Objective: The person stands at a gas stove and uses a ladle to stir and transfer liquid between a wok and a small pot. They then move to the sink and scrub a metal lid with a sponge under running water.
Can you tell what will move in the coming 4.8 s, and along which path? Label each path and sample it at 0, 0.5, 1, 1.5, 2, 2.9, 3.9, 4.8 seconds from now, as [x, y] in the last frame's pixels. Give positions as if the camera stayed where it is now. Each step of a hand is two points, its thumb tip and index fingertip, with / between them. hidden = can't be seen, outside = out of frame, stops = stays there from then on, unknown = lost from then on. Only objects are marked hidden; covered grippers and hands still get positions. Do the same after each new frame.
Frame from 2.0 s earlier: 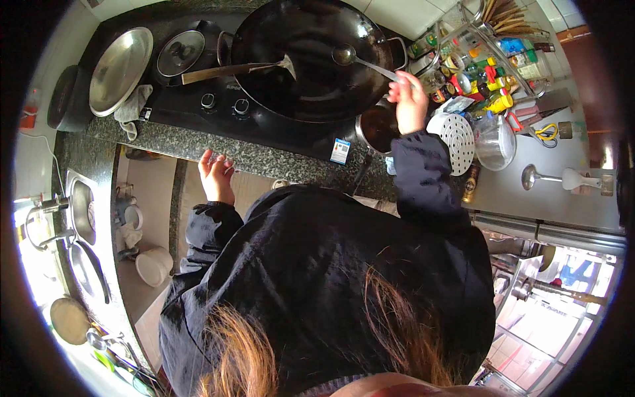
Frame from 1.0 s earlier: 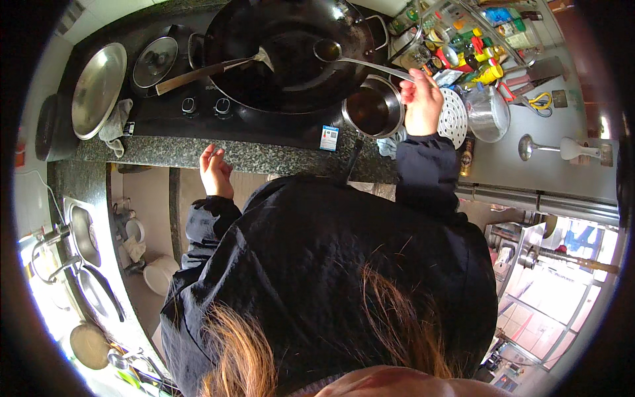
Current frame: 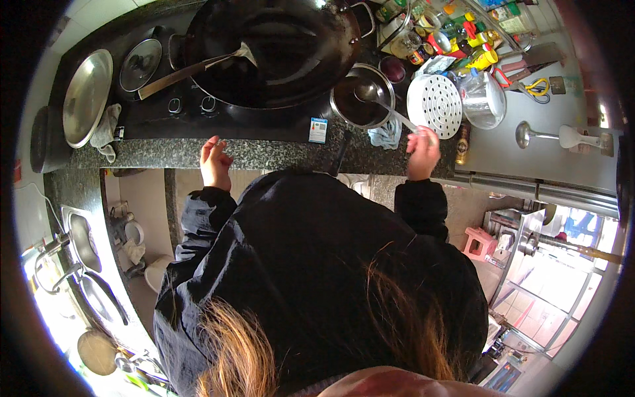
small steel ladle: [387, 107] [333, 36] [311, 45] [331, 42] [402, 90] [404, 96] [308, 53] [399, 94]
left hand: [220, 144]/[216, 137] [211, 155]/[207, 149] [202, 163]/[199, 158] [213, 148]/[210, 142] [219, 142]/[216, 136] [217, 144]/[216, 140] [203, 160]/[202, 155] [219, 141]/[219, 141]
right hand: [420, 133]/[418, 129] [374, 45]/[368, 42] [344, 36]/[339, 36] [399, 45]/[391, 45] [454, 113]/[447, 110] [459, 121]/[449, 121] [328, 52]/[337, 54] [429, 117]/[438, 126]

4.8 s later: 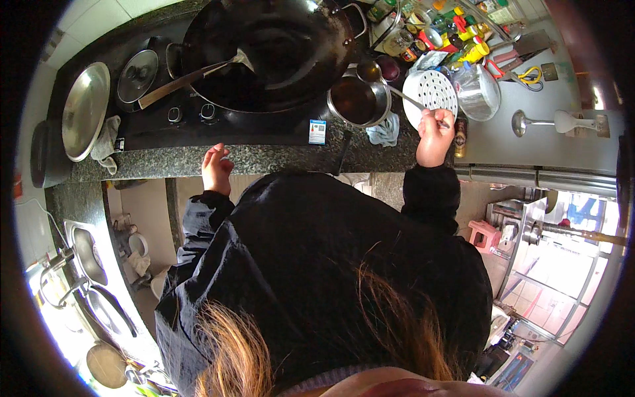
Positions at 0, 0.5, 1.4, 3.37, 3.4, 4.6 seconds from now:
small steel ladle: [395, 91] [381, 106] [313, 32] [382, 112] [381, 114] [312, 44]
metal wok spatula with wooden handle: [198, 73] [198, 73] [198, 73] [198, 73] [198, 73] [199, 88]
left hand: [220, 147]/[220, 148] [220, 146]/[220, 147] [203, 171]/[204, 168] [188, 136]/[182, 133] [178, 133]/[169, 131] [172, 153]/[175, 136]
right hand: [425, 111]/[434, 119] [393, 136]/[396, 136] [330, 45]/[329, 39] [427, 129]/[416, 129] [427, 129]/[416, 130] [333, 44]/[330, 42]

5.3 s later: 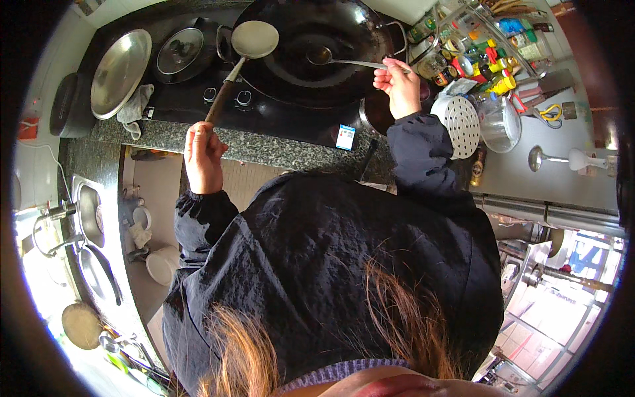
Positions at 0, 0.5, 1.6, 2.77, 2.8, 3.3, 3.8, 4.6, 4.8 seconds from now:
small steel ladle: [347, 62] [420, 93] [426, 112] [336, 59] [337, 58] [405, 75] [412, 121] [365, 55] [351, 54]
left hand: [200, 126]/[209, 124] [206, 122]/[211, 108] [222, 131]/[214, 115] [225, 142]/[215, 129] [225, 142]/[215, 129] [224, 136]/[217, 132] [226, 128]/[220, 128] stops
right hand: [391, 62]/[384, 61] [472, 115]/[464, 112] [467, 136]/[463, 133] [373, 55]/[368, 55] [375, 55]/[370, 55] [461, 98]/[453, 93] [434, 145]/[431, 140] [392, 61]/[388, 59] [372, 57]/[368, 55]

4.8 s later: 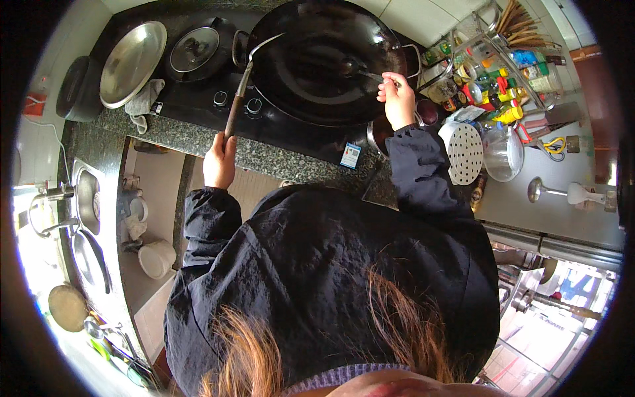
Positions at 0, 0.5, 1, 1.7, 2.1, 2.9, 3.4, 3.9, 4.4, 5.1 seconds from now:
small steel ladle: [365, 73] [350, 79] [431, 126] [428, 152] [405, 94] [352, 77] [422, 104] [424, 146] [433, 130] [362, 72]
left hand: [233, 137]/[230, 138] [230, 136]/[226, 134] [228, 132]/[225, 130] [227, 131]/[224, 128] [229, 131]/[222, 125] [233, 131]/[225, 124] stops
right hand: [386, 79]/[382, 76] [394, 86]/[388, 83] [475, 158]/[469, 151] [454, 177]/[449, 172] [444, 119]/[438, 114] [389, 79]/[384, 78] [469, 131]/[462, 125] [443, 169]/[439, 161] [476, 161]/[469, 158] [381, 74]/[378, 73]

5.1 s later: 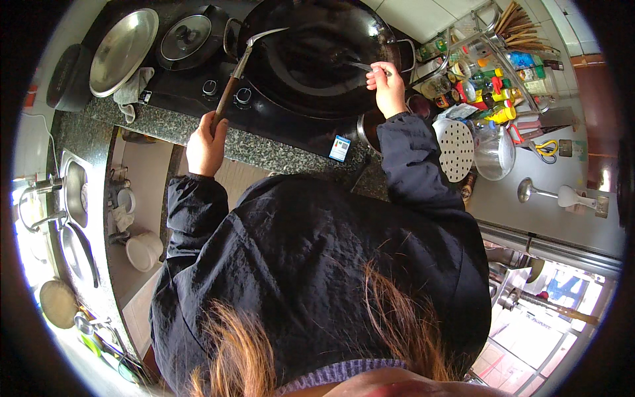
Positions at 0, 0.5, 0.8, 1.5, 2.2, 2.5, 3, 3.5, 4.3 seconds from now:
small steel ladle: [355, 65] [350, 69] [403, 86] [413, 141] [385, 72] [364, 56] [335, 75] [402, 99] [412, 148]
metal wok spatula with wooden handle: [239, 69] [238, 68] [240, 67] [240, 63] [241, 64] [241, 66] [241, 66] [241, 64] [302, 26]
left hand: [225, 120]/[216, 113] [224, 121]/[216, 113] [223, 120]/[215, 113] [222, 117]/[215, 110] [225, 118]/[216, 111] [226, 117]/[218, 110] [227, 118]/[218, 111] [226, 115]/[219, 109] [282, 60]/[269, 56]
right hand: [375, 67]/[372, 67] [396, 76]/[390, 75] [454, 113]/[447, 108] [425, 164]/[423, 158] [426, 90]/[420, 89] [379, 66]/[377, 64] [375, 75]/[369, 74] [459, 127]/[451, 123] [428, 160]/[424, 157]

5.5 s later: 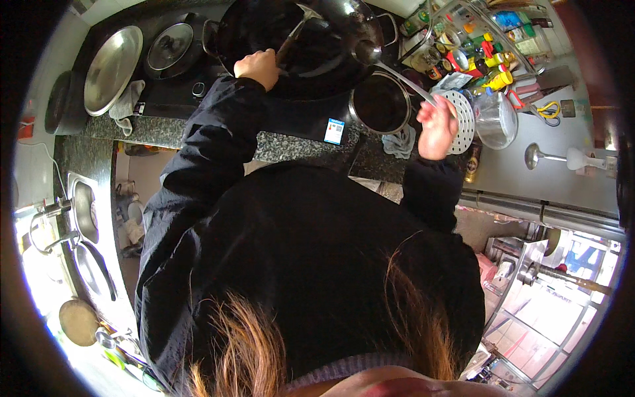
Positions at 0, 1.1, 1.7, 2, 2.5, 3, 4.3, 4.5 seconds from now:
small steel ladle: [394, 73] [325, 60] [410, 87] [409, 118] [401, 123] [403, 84] [359, 62] [404, 82]
metal wok spatula with wooden handle: [295, 35] [286, 46] stops
left hand: [278, 66]/[268, 60] [218, 141]/[216, 132] [232, 133]/[232, 125] [237, 130]/[237, 122] [234, 133]/[235, 126] [238, 130]/[228, 117] [248, 127]/[234, 114] unknown
right hand: [443, 103]/[436, 98] [363, 53]/[360, 54] [466, 113]/[457, 108] [450, 135]/[443, 132] [442, 150]/[430, 146] [460, 114]/[452, 111] [417, 72]/[407, 69] [467, 108]/[457, 103]

